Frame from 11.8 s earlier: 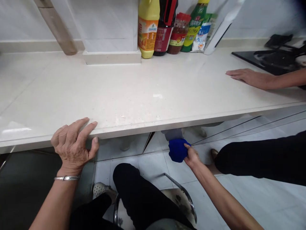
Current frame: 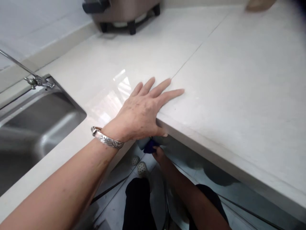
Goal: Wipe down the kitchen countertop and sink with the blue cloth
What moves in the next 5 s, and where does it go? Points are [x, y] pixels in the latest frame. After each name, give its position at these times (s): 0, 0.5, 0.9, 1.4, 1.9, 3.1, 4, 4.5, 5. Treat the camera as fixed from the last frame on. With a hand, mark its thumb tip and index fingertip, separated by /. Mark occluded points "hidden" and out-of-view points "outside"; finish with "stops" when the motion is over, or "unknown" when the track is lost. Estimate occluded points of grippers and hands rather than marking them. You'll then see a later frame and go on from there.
blue cloth: [151, 148] outside hidden outside hidden outside outside [280, 32] [207, 46]
left hand: [166, 132]/[182, 91] [164, 134]/[178, 90] [159, 131]/[172, 90] [177, 121]/[183, 82] outside [207, 127]/[207, 73] [123, 168]/[144, 169] unknown
right hand: [151, 144]/[152, 142] outside/[264, 205] unknown

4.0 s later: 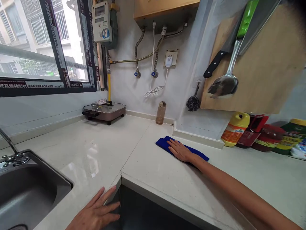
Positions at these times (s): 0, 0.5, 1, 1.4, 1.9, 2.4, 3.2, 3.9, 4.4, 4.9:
blue cloth: [181, 149] [169, 135] [147, 138] [123, 158] [190, 185] [234, 210] [116, 158] [88, 164] [90, 163] [111, 138]
right hand: [169, 148]/[167, 142] [159, 132]/[162, 130] [137, 137]/[139, 133] [109, 163]/[109, 153] [174, 187]/[166, 171] [216, 213]/[200, 189] [101, 163]/[101, 155] [71, 174]/[69, 165] [70, 174]/[67, 166] [97, 139]/[100, 134]

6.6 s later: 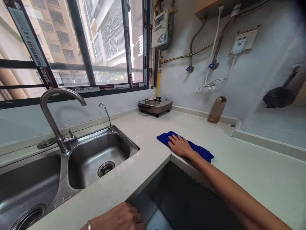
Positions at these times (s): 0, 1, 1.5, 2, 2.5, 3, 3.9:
blue cloth: [184, 146] [134, 178] [125, 183] outside outside [142, 174] [164, 132]
left hand: outside [133, 174]/[140, 168] [142, 191]/[144, 172] outside/[31, 219] outside/[76, 210] [156, 171]/[154, 158] [176, 131]/[173, 126]
right hand: [168, 142]/[168, 136] [158, 167]/[148, 163] [192, 179]/[187, 182] [192, 178]/[188, 183] [190, 176]/[187, 181] [192, 175]/[189, 180] [191, 183]/[192, 184]

